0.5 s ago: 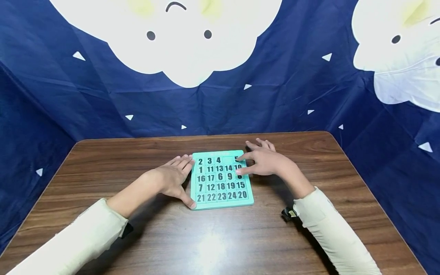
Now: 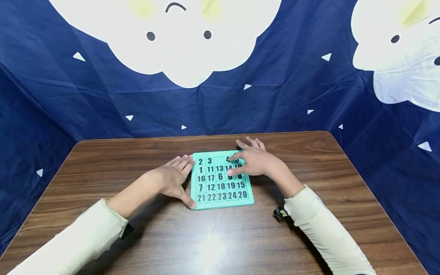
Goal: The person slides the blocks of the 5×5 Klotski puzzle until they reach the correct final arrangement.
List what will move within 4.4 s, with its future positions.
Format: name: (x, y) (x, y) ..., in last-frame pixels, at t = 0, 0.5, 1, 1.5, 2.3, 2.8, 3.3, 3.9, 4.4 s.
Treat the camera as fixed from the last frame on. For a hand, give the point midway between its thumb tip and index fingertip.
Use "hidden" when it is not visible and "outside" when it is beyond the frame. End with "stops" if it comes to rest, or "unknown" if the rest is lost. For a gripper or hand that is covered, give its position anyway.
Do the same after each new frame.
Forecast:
number 2 tile: (201, 162) (201, 162) (209, 161) stops
number 3 tile: (210, 161) (219, 161) hidden hidden (218, 160) stops
right hand: (221, 168) (213, 169) (202, 172) (196, 173) (234, 174) (216, 186) (200, 187) (203, 189) (208, 187)

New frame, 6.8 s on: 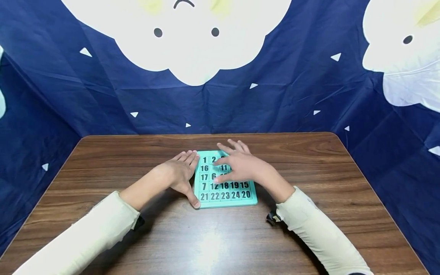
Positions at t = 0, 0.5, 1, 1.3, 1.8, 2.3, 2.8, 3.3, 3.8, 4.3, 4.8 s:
number 6 tile: (214, 176) (214, 176) (214, 176) (216, 177) (205, 177) (205, 177) (205, 168) stops
number 7 tile: (204, 186) (204, 186) (204, 186) (204, 186) (204, 186) (204, 186) (204, 186) (205, 178) (205, 177) (207, 177) (216, 173)
number 12 tile: (214, 186) (214, 186) (214, 186) (214, 186) (214, 186) (214, 186) (214, 186) (214, 186) (204, 187) stops
number 16 tile: (204, 169) (205, 169) (211, 168) (215, 168) (216, 169) (214, 184) stops
number 17 tile: (204, 177) (204, 177) (204, 175) (205, 169) (205, 169) (209, 169) (212, 169) stops
right hand: (207, 175) (203, 178) (202, 181) (208, 183) (208, 180) (205, 181) (200, 181) (203, 188) (204, 190) (202, 188) (200, 181)

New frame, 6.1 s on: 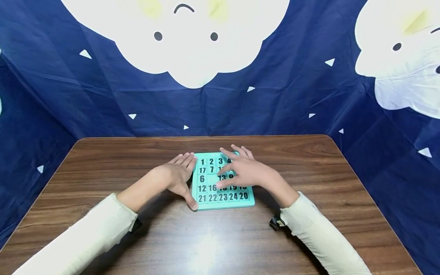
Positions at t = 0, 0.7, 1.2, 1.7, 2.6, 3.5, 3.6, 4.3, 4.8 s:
number 6 tile: (202, 179) (202, 179) (202, 179) (202, 179) (203, 170) stops
number 10 tile: hidden hidden hidden hidden hidden hidden hidden (239, 168) (230, 169)
number 13 tile: (222, 178) (207, 176) stops
number 17 tile: (202, 170) (202, 170) (202, 170) (202, 170) hidden (212, 178) stops
right hand: (212, 182) (212, 185) (205, 180) (206, 186) (201, 185) (207, 186) (211, 185) (233, 181) (231, 183)

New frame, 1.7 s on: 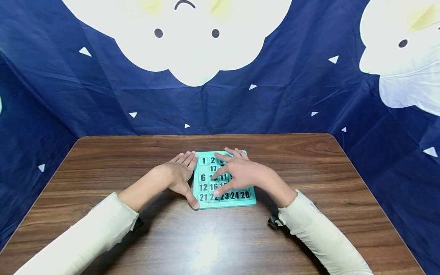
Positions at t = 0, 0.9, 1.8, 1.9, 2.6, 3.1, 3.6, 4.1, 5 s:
number 6 tile: (203, 178) (204, 169) stops
number 10 tile: hidden hidden hidden hidden (241, 168) (231, 168) stops
number 11 tile: (223, 177) (223, 177) (223, 177) (223, 177) (223, 177) (223, 177) (223, 177) (224, 178) (239, 176)
right hand: (207, 186) (202, 184) (209, 185) (212, 185) (235, 180) (233, 182) (232, 182) (225, 185) (225, 178)

